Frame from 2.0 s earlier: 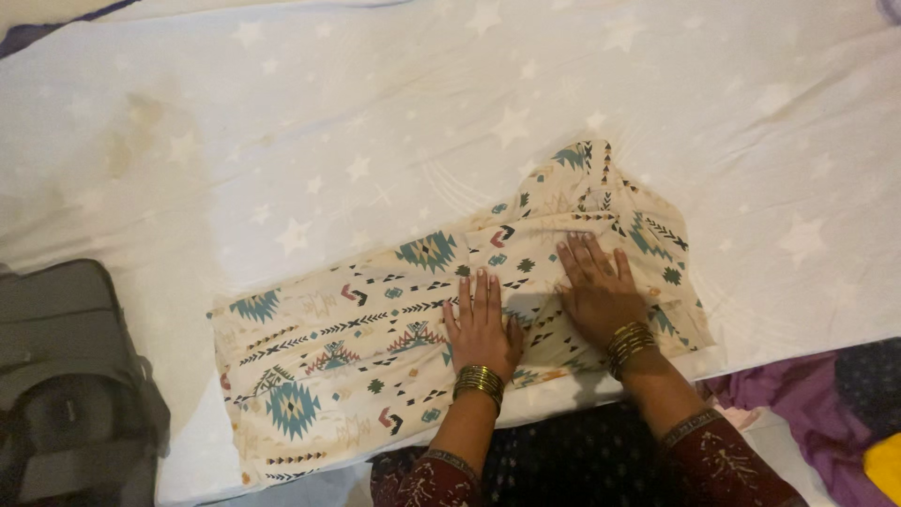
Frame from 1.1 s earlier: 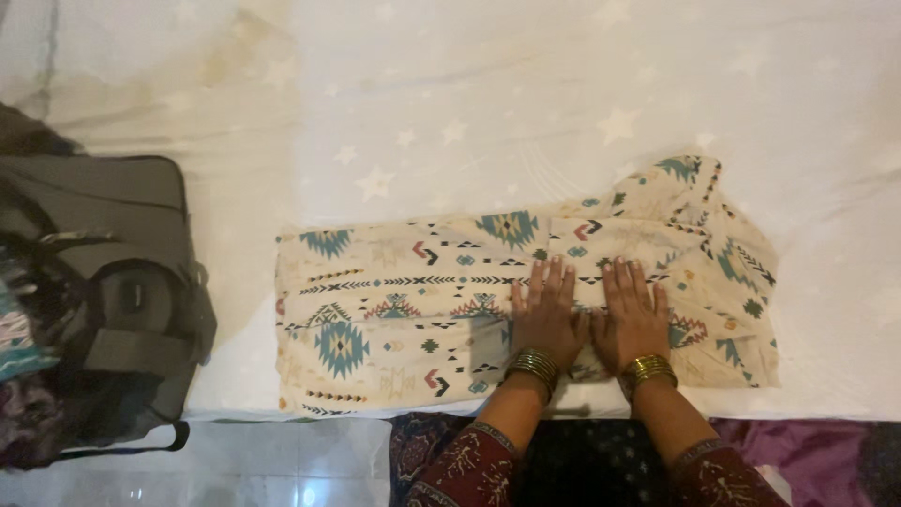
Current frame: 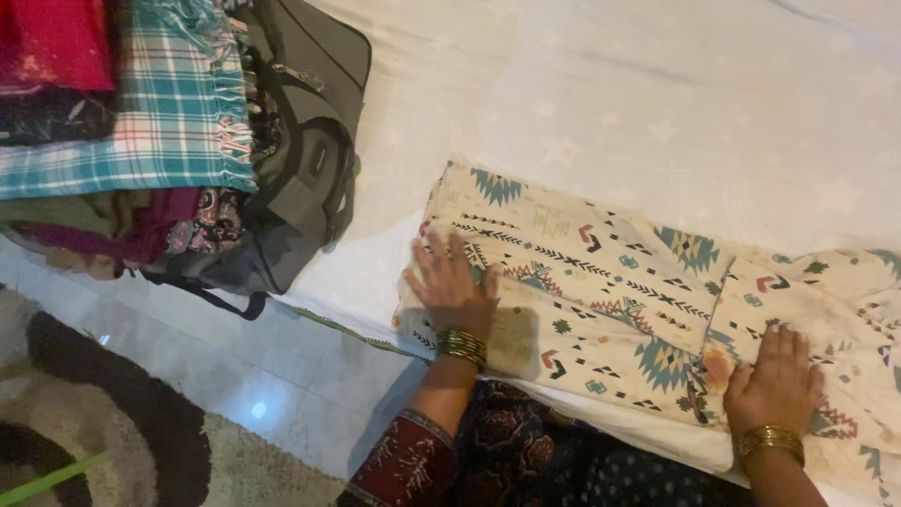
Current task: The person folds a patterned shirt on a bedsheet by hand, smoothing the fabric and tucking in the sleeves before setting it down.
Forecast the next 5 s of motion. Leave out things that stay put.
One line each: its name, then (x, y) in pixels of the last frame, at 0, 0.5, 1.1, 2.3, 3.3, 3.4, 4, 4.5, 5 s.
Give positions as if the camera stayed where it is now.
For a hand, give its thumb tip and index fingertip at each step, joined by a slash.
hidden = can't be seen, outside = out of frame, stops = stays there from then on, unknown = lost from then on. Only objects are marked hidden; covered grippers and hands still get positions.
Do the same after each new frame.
cream patterned shirt: (669, 310) (669, 310) (669, 310) (669, 310) (669, 310) (669, 310) (690, 330) (681, 325) (720, 345)
left hand: (495, 262)/(450, 230) (752, 320)/(748, 267) (551, 237)/(544, 193) (645, 291)/(626, 245) (472, 252)/(452, 208) (456, 242)/(424, 204) (448, 239)/(427, 231) (461, 245)/(469, 222) (664, 315)/(641, 252)
right hand: (743, 363)/(774, 326) (756, 362)/(788, 323) (755, 359)/(786, 319) (754, 361)/(788, 322) (756, 368)/(796, 327) (739, 367)/(786, 326) (535, 272)/(548, 235) (520, 265)/(534, 230) (590, 291)/(551, 271)

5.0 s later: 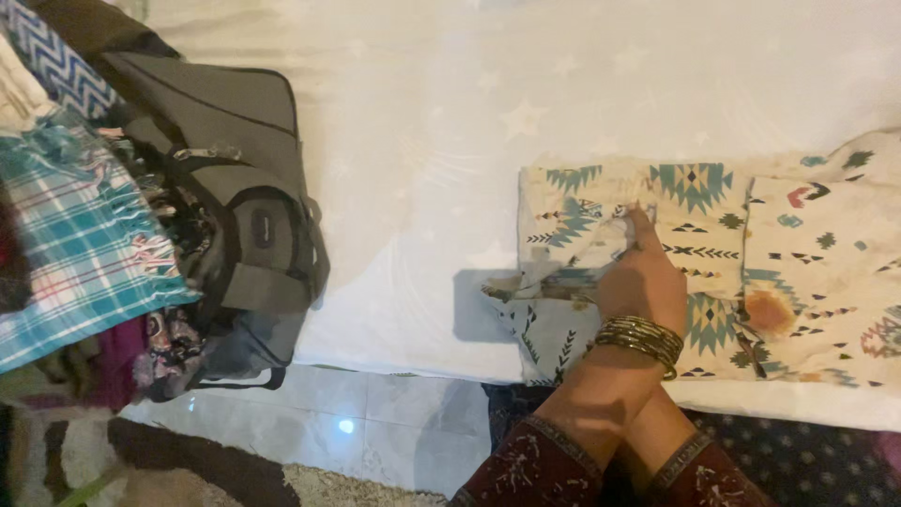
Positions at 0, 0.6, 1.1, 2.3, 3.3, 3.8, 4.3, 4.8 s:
cream patterned shirt: (746, 268) (738, 269) (749, 261) (739, 260) stops
left hand: (670, 266)/(627, 204) (520, 333)/(463, 304) (555, 341)/(525, 302) (627, 368)/(593, 323) (594, 366)/(577, 339) (613, 361)/(600, 348) (625, 380)/(627, 368) (617, 347)/(593, 340)
right hand: (587, 257)/(542, 245) (620, 247)/(580, 234) (655, 218)/(623, 226) (616, 325)/(614, 306) (596, 354)/(604, 338) (625, 373)/(630, 359) (644, 388)/(642, 374) (625, 362)/(630, 347)

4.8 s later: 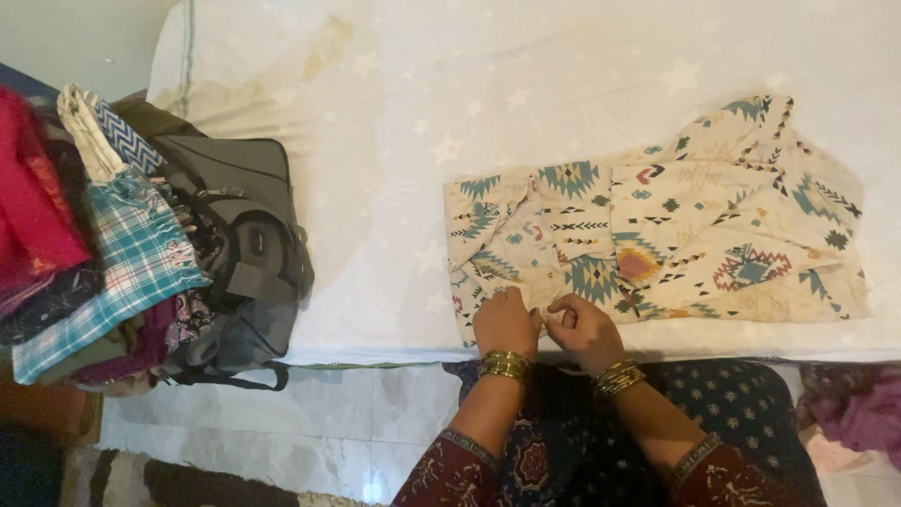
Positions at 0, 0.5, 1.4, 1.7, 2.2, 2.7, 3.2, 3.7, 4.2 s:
left hand: (539, 309)/(518, 305) (527, 291)/(519, 294) (523, 278)/(511, 265) (508, 288)/(505, 276) (534, 266)/(524, 257) (540, 263)/(533, 254) (472, 248)/(465, 220) (496, 224)/(475, 205) (527, 295)/(523, 258)
right hand: (549, 321)/(555, 311) (549, 334)/(552, 331) (557, 334)/(557, 319) (552, 327)/(543, 311) (557, 344)/(554, 327) (566, 359)/(561, 336) (516, 329)/(505, 294) (501, 326)/(503, 292) (505, 327)/(522, 308)

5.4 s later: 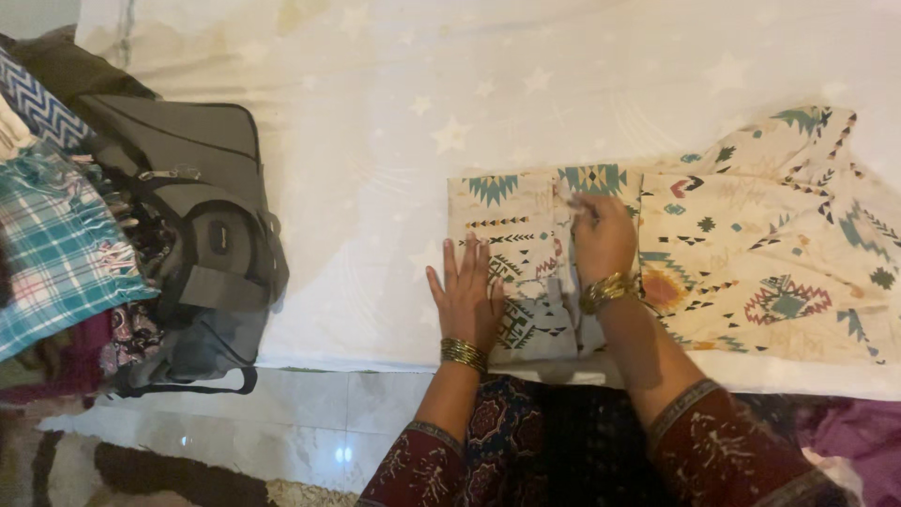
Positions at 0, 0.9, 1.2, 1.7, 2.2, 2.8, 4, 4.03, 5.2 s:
cream patterned shirt: (679, 256) (675, 256) (675, 257) (674, 255) (656, 252) stops
left hand: (499, 281)/(481, 242) (578, 309)/(558, 263) (580, 309)/(563, 261) (585, 312)/(564, 262) (513, 299)/(494, 261) (509, 289)/(493, 252) (550, 312)/(534, 272) (550, 312)/(534, 273) (543, 314)/(530, 280)
right hand: (585, 212)/(578, 199) (543, 168)/(553, 185) (540, 172)/(555, 184) (540, 173)/(554, 166) (514, 283)/(510, 239) (511, 273)/(509, 228) (482, 286)/(455, 257) (481, 288)/(452, 260) (478, 287)/(439, 261)

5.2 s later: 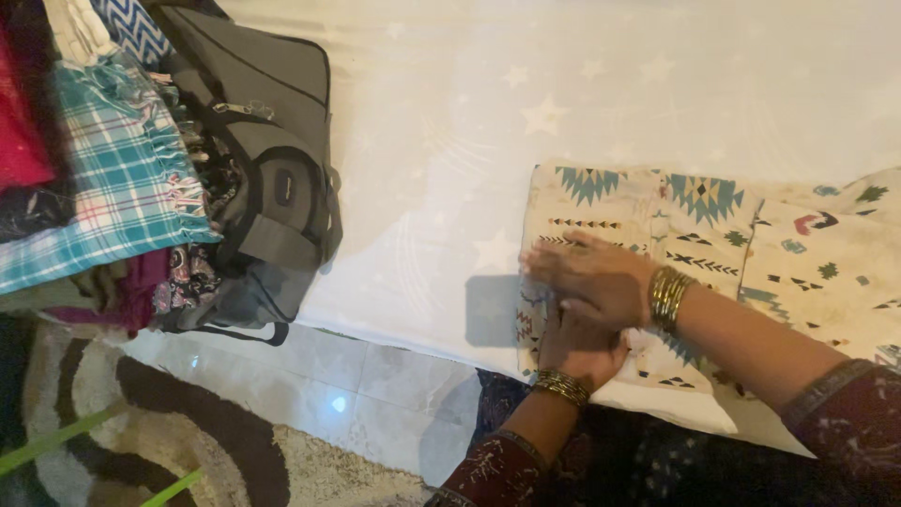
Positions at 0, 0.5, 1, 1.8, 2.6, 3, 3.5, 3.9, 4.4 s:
cream patterned shirt: (760, 289) (760, 289) (760, 289) (760, 289) (760, 289) (760, 289) (781, 297) (840, 307) (850, 309)
left hand: (621, 338)/(610, 298) (630, 335)/(620, 279) (625, 332)/(621, 280) (623, 319)/(618, 268) (522, 279)/(500, 257) (527, 260)/(497, 250) (566, 262)/(561, 237) (689, 257)/(669, 211) (761, 269)/(721, 206)
right hand: (562, 298)/(521, 260) (550, 240)/(510, 212) (586, 197)/(568, 156) (641, 316)/(639, 277) (658, 392)/(665, 350) (617, 275)/(645, 228) (610, 259)/(631, 218) (690, 251)/(653, 220) (702, 269)/(718, 254)

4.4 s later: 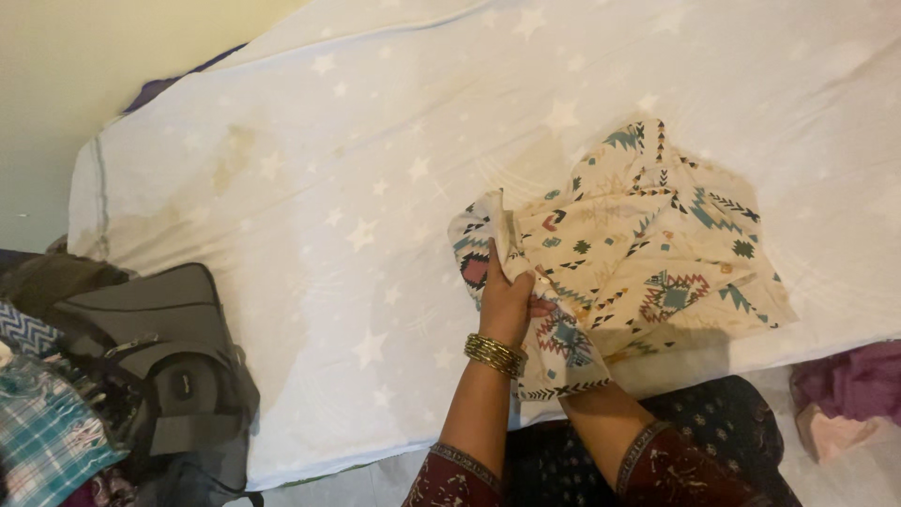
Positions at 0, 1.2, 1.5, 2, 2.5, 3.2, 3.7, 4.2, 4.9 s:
cream patterned shirt: (624, 268) (619, 270) (619, 270) (619, 270) (618, 271) (568, 290) (563, 292) (586, 290) (590, 292)
left hand: (527, 275)/(493, 239) (530, 298)/(515, 261) (531, 298)/(518, 263) (519, 365)/(512, 328) (473, 337)/(473, 318) (382, 326)/(384, 326) (380, 281)/(375, 256) (414, 266)/(412, 260) (416, 264)/(414, 258)
right hand: (549, 278)/(544, 264) (525, 293)/(523, 248) (534, 298)/(528, 254) (552, 323)/(553, 275) (554, 300)/(575, 272) (389, 373)/(384, 347) (466, 394)/(481, 365) (495, 405)/(513, 405) (474, 422)/(475, 411)

